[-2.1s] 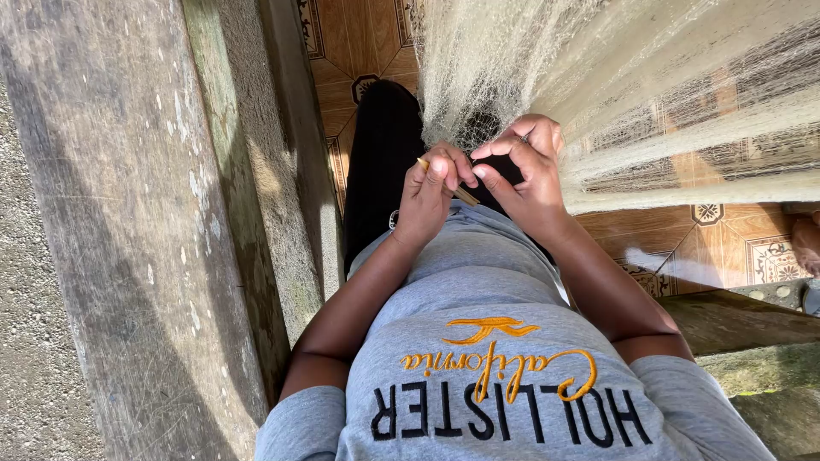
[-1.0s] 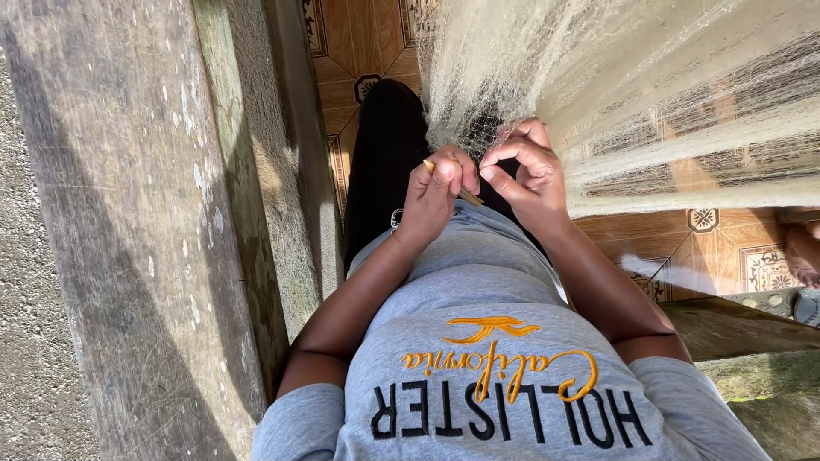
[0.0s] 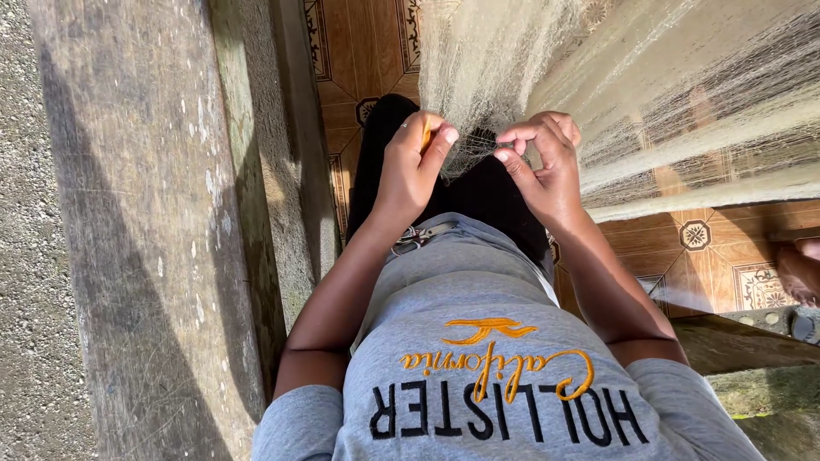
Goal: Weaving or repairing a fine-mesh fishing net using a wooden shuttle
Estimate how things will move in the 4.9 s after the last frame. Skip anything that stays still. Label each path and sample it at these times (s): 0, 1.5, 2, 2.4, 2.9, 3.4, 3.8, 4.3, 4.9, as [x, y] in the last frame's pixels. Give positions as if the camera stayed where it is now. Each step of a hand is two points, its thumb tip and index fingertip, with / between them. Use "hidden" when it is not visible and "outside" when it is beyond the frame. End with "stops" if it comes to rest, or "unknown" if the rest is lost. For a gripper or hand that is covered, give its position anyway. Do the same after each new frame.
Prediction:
wooden netting shuttle: [425, 138] [444, 117] [438, 132] [439, 130] [436, 141] [452, 206] [419, 192] [348, 153] [480, 180]
fine-mesh white fishing net: [577, 90] [565, 97] [550, 97] [541, 105] [545, 104] [551, 109] [556, 111] [557, 110] [563, 107]
left hand: [455, 131]/[448, 132] [468, 115]/[435, 134] [462, 132]/[432, 148] [462, 132]/[432, 149] [467, 159]/[453, 147] [511, 218]/[518, 202] [477, 209]/[499, 192] [379, 164]/[352, 120] [468, 187]/[469, 181]
right hand: [492, 152]/[499, 138] [518, 133]/[513, 136] [490, 144]/[482, 130] [488, 159]/[484, 151] [503, 151]/[501, 153] [510, 159]/[507, 158] [513, 162]/[510, 161] [513, 160]/[511, 158] [514, 155]/[503, 157]

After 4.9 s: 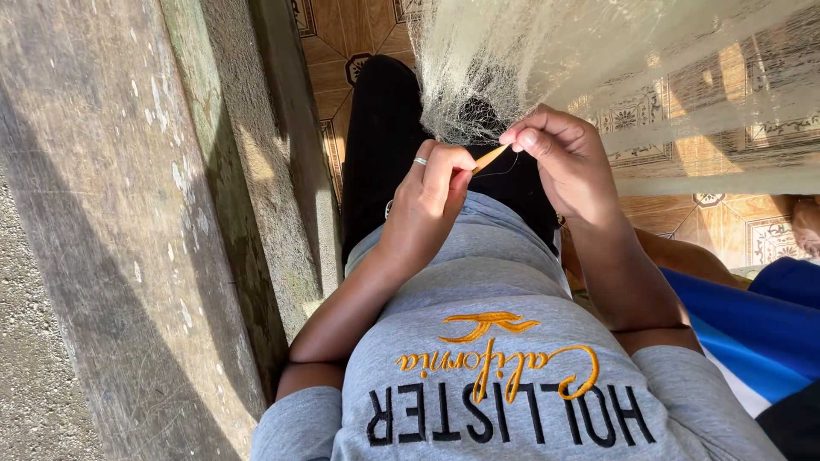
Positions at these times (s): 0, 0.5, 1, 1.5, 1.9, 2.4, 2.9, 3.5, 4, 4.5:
wooden netting shuttle: [479, 164] [444, 167] [472, 166] [479, 154] [481, 157] [491, 152] [482, 162] [488, 159] [459, 209] [405, 236]
left hand: [466, 171]/[466, 166] [431, 176]/[450, 158] [463, 172]/[471, 151] [468, 161]/[477, 143] [471, 162]/[485, 148] [476, 158]/[463, 156] [493, 181]/[468, 116] [496, 162]/[501, 152] [418, 251]/[442, 248] [395, 228]/[413, 227]
right hand: [518, 133]/[505, 134] [516, 126]/[501, 134] [506, 129]/[490, 135] [512, 124]/[495, 129] [512, 122]/[494, 130] [511, 128]/[498, 141] [507, 131]/[492, 144] [504, 138]/[498, 154] [508, 134]/[495, 145] [518, 130]/[502, 140]

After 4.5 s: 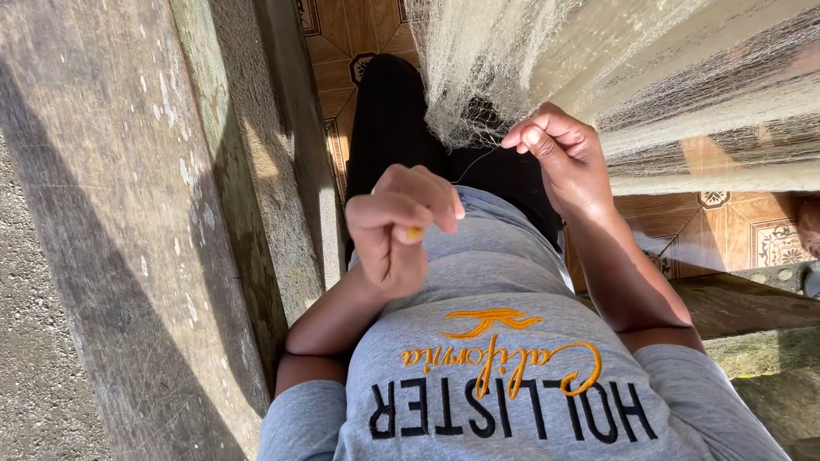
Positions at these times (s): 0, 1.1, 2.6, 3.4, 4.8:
wooden netting shuttle: [414, 233] [484, 152] [489, 151] [490, 152] [491, 160]
fine-mesh white fishing net: [577, 73] [582, 69] [591, 67] stops
left hand: [404, 225]/[422, 224] [510, 165]/[503, 161] [513, 158]/[506, 158] [517, 156]/[510, 160] [513, 167]/[505, 167]
right hand: [526, 129]/[509, 139] [533, 131]/[519, 128] [525, 155]/[526, 148] [519, 156]/[528, 144] [526, 156]/[526, 150]

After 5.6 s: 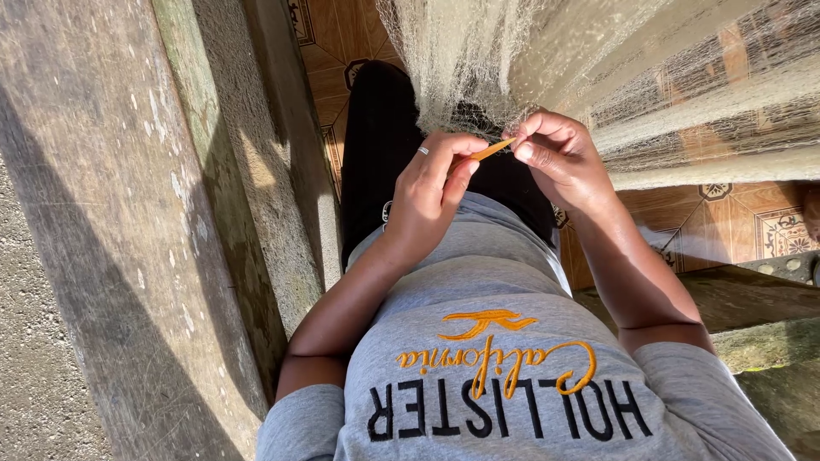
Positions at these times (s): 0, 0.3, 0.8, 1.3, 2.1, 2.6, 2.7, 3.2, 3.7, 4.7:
left hand: [473, 159]/[484, 140] [468, 166]/[479, 151] [470, 169]/[482, 157] [474, 167]/[487, 155] [478, 170]/[488, 152] [478, 174]/[487, 154] [478, 175]/[487, 155] [479, 176]/[488, 156] [477, 175]/[485, 155] [480, 163]/[477, 154]

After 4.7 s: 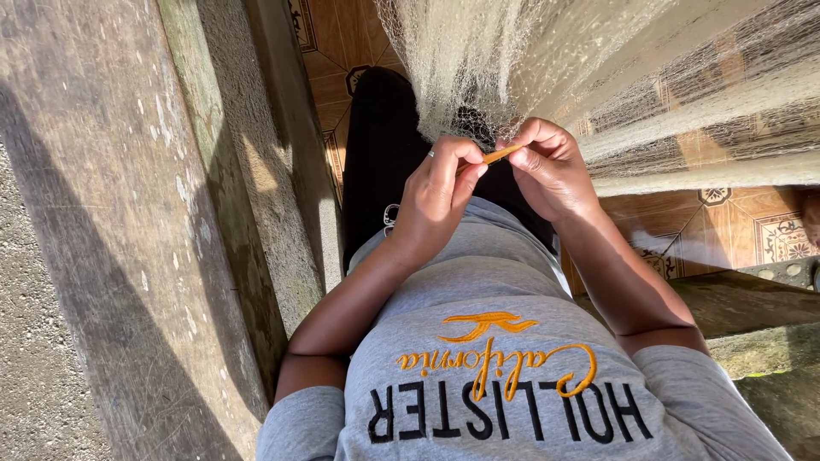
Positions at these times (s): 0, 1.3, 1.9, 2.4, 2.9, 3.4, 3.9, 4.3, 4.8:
wooden netting shuttle: [492, 156] [497, 155] [501, 173] [417, 168] [431, 179] [434, 119] [429, 121] [453, 128] [468, 155]
left hand: [479, 166]/[476, 157] [498, 162]/[514, 139] [492, 173]/[508, 162] [376, 182]/[391, 172] [430, 183]/[469, 154] [411, 129]/[449, 102] [401, 125]/[433, 111] [439, 142]/[462, 144] [480, 168]/[454, 170]
right hand: [513, 154]/[517, 150] [501, 160]/[512, 155] [491, 165]/[498, 160] [493, 157]/[489, 157] [496, 146]/[487, 139] [500, 132]/[482, 121] [521, 121]/[501, 138] [517, 133]/[496, 147] [520, 132]/[502, 148]

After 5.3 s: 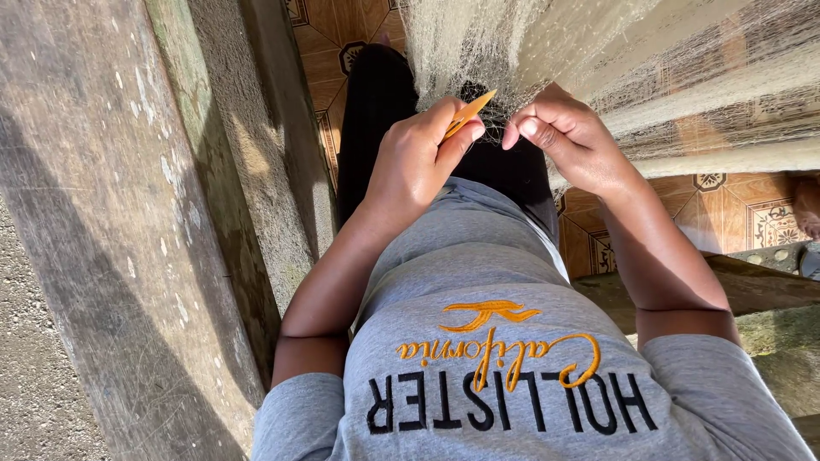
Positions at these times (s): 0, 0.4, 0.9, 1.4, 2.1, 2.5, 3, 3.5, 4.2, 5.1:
wooden netting shuttle: [465, 115] [467, 113] [480, 134] [488, 136] [478, 126] [494, 143] [447, 169] [478, 174] [485, 167] [505, 153]
left hand: [478, 127]/[467, 123] [480, 130]/[473, 121] [485, 147]/[478, 133] [494, 148]/[485, 135] [499, 147]/[491, 116] [478, 154]/[490, 129] [438, 182]/[440, 161] [468, 185]/[470, 168] [474, 174]/[477, 159] [486, 164]/[493, 151]
right hand: [521, 124]/[505, 143] [505, 150]/[497, 137] [509, 147]/[506, 139] [508, 149]/[506, 138] [516, 138]/[510, 135] [525, 137]/[522, 133] [516, 149]/[514, 146] [518, 146]/[515, 144] [517, 150]/[514, 144] [504, 154]/[506, 148]

